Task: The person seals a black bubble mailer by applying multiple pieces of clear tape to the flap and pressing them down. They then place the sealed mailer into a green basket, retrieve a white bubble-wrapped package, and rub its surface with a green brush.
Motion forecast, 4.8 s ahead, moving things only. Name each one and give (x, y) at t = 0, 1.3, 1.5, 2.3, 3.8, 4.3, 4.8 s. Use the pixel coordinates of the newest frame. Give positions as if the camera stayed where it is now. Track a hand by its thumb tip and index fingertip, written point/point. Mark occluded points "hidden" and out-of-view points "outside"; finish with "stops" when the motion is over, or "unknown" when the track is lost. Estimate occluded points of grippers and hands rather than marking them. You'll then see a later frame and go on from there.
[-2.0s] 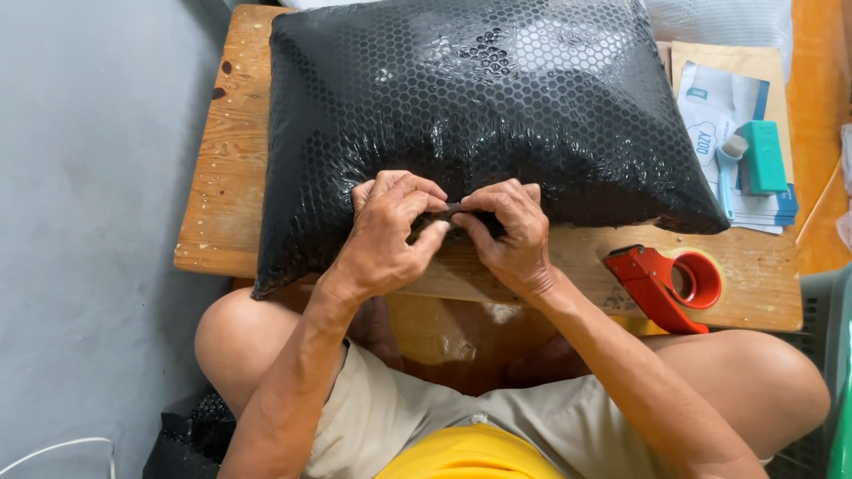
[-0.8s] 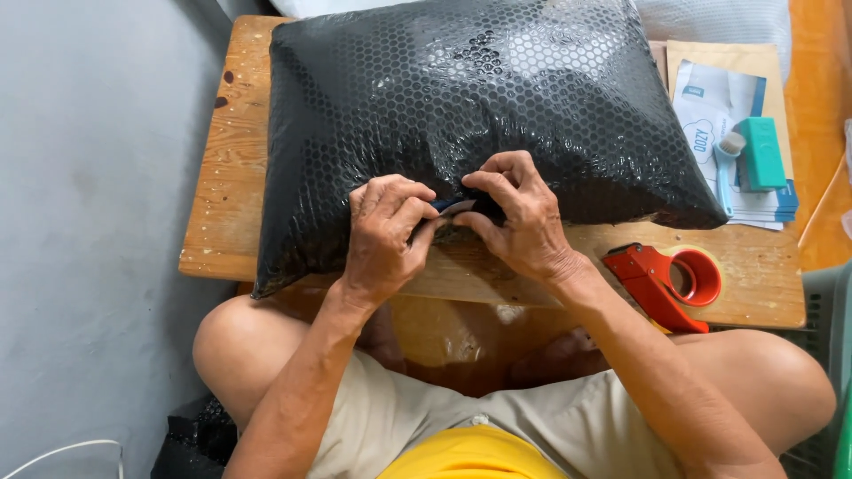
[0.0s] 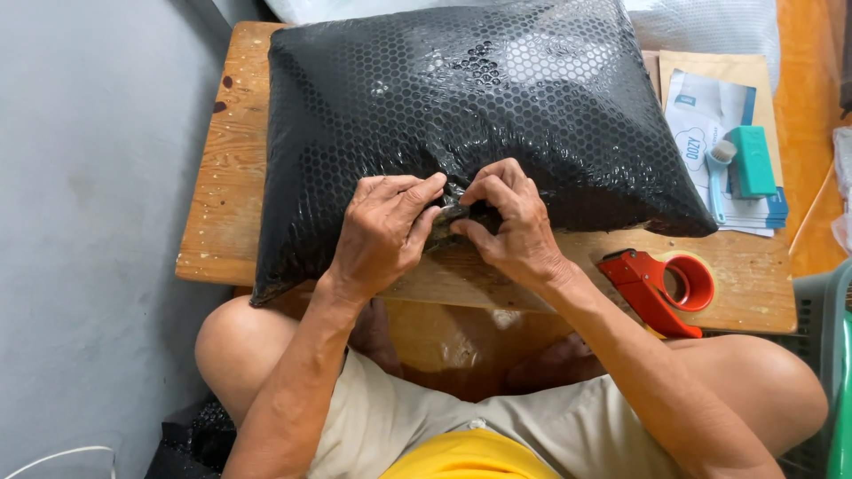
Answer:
left hand: (439, 205)/(448, 171) (445, 223)/(438, 194) (446, 217)/(435, 188) (436, 191)/(407, 149) (435, 192)/(398, 139) (428, 198)/(383, 129) (438, 205)/(386, 134)
right hand: (452, 224)/(465, 202) (460, 206)/(463, 210) (457, 203)/(463, 205) (450, 189)/(500, 147) (468, 190)/(493, 151) (457, 199)/(488, 161) (460, 193)/(482, 166)

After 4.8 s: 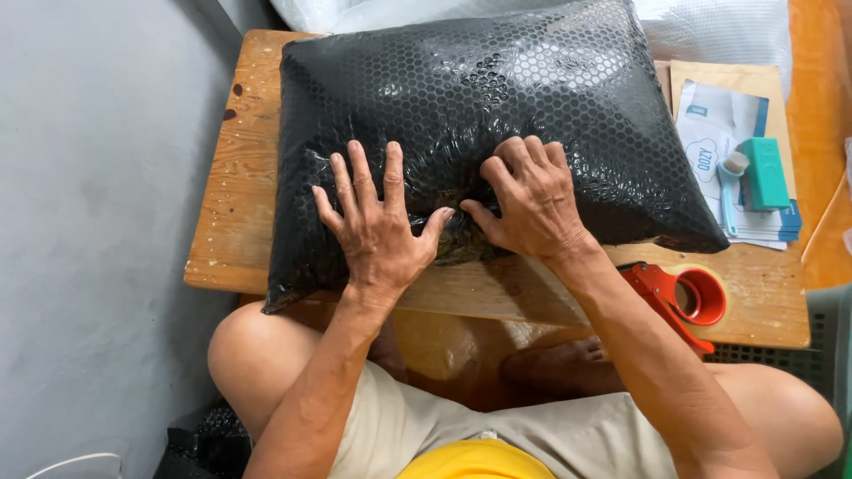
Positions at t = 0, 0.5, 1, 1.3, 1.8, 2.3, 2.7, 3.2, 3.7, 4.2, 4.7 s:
left hand: (447, 214)/(396, 146) (452, 202)/(398, 147) (448, 202)/(400, 147) (438, 220)/(399, 150) (444, 216)/(394, 148) (445, 212)/(393, 148) (446, 212)/(395, 149) (462, 216)/(395, 151) (460, 215)/(398, 149) (481, 212)/(385, 146) (438, 249)/(342, 159)
right hand: (468, 202)/(490, 176) (463, 182)/(492, 169) (453, 200)/(490, 165) (460, 215)/(490, 170) (468, 204)/(483, 181) (447, 260)/(472, 199) (451, 262)/(477, 202) (484, 213)/(573, 147) (502, 189)/(574, 154) (483, 227)/(557, 155) (563, 236)/(605, 202)

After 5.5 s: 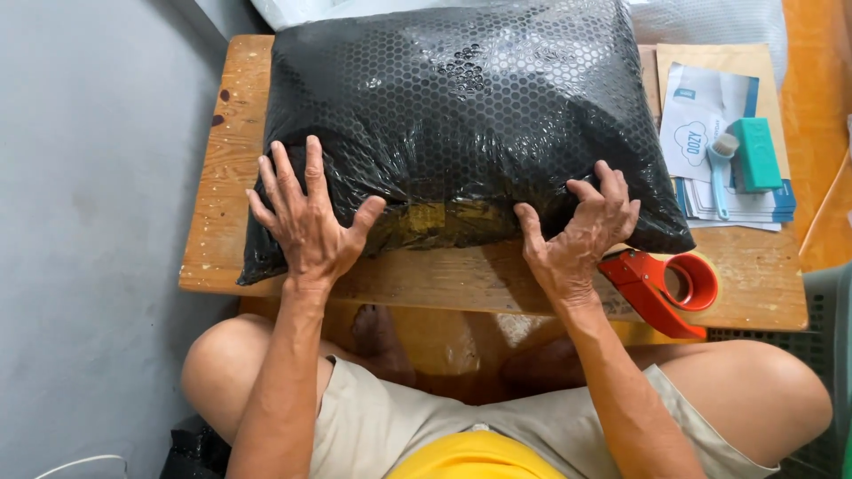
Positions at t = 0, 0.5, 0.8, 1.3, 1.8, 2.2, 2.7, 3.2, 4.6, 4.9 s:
black bubble mailer: (459, 133) (452, 140) (459, 153) stops
red tape dispenser: (660, 286) (660, 286) (655, 289) (602, 347) (548, 374) (535, 377) (529, 395) (542, 367) (711, 294) (711, 294)
piece of clear tape: hidden hidden hidden hidden hidden hidden (513, 319) hidden (554, 312) (559, 312)
left hand: (382, 197)/(313, 140) (401, 213)/(307, 143) (425, 222)/(341, 157) (510, 275)/(530, 285) (540, 321)/(540, 306) (526, 317)/(526, 300) (514, 298)/(507, 272) (609, 464)/(628, 471) (517, 345)/(532, 252) (568, 356)/(547, 284)
right hand: (513, 203)/(565, 185) (584, 265)/(626, 245) (604, 292)/(666, 281) (595, 365)/(609, 351) (542, 389)/(543, 380) (528, 390)/(528, 384) (525, 403)/(522, 404) (539, 386)/(532, 384) (572, 315)/(568, 309) (589, 330)/(591, 326)

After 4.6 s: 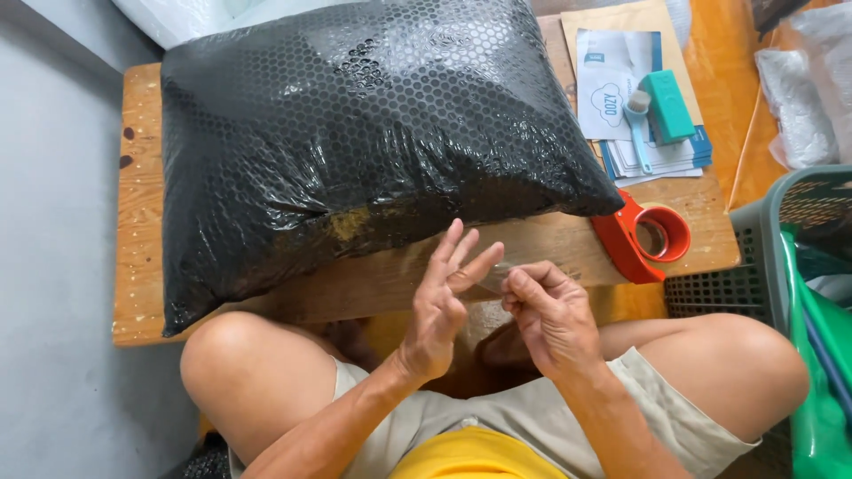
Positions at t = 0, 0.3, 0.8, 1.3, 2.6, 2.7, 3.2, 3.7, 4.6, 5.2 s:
black bubble mailer: (369, 140) (369, 140) (358, 129) (348, 130) (361, 131) (360, 132) (359, 132) (361, 131) (361, 139) (361, 142)
piece of clear tape: (495, 277) (499, 276) (486, 248) (439, 212) (427, 193) (427, 192) (437, 177) (434, 183) (428, 195) (428, 195)
left hand: (452, 316)/(461, 222) (515, 316)/(472, 249) (437, 200)/(434, 182) (405, 168)/(409, 135) (429, 201)/(409, 132) (426, 199)/(407, 131) (427, 195)/(402, 131) (391, 162)/(377, 123) (422, 163)/(361, 115) (425, 165)/(366, 116)
right hand: (518, 276)/(515, 272) (532, 287)/(532, 283) (510, 250)/(511, 233) (458, 208)/(463, 197) (437, 199)/(443, 177) (437, 196)/(444, 173) (442, 202)/(479, 83) (418, 242)/(422, 167) (458, 167)/(475, 110) (437, 179)/(480, 112)

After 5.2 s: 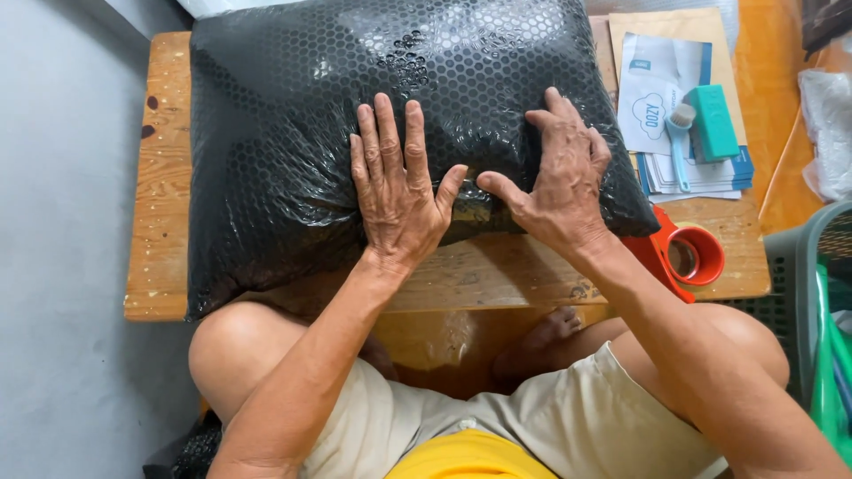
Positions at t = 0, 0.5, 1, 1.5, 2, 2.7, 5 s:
black bubble mailer: (403, 134) (397, 133) (398, 132) (401, 132) (410, 123) (391, 124) outside
left hand: (465, 164)/(413, 109) (467, 178)/(426, 111) (470, 202)/(436, 116) (439, 226)/(439, 113) (388, 213)/(342, 130) (388, 193)/(348, 123) (696, 286)/(803, 190)
right hand: (477, 179)/(529, 114) (492, 194)/(532, 111) (476, 216)/(534, 112) (496, 217)/(532, 113) (421, 260)/(422, 244) (392, 196)/(414, 115) outside

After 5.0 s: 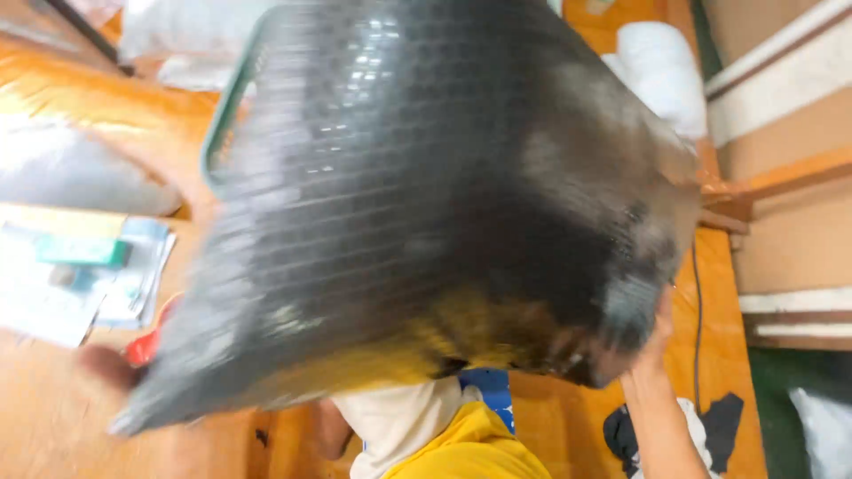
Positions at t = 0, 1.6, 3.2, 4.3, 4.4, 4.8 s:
left hand: (45, 362)/(40, 264) (154, 331)/(163, 340) (148, 335)/(77, 338) outside outside (44, 414)/outside
right hand: (639, 289)/(640, 267) (653, 276)/(648, 318) outside (42, 290)/(36, 176) (40, 293)/(56, 190) (89, 332)/(44, 243)

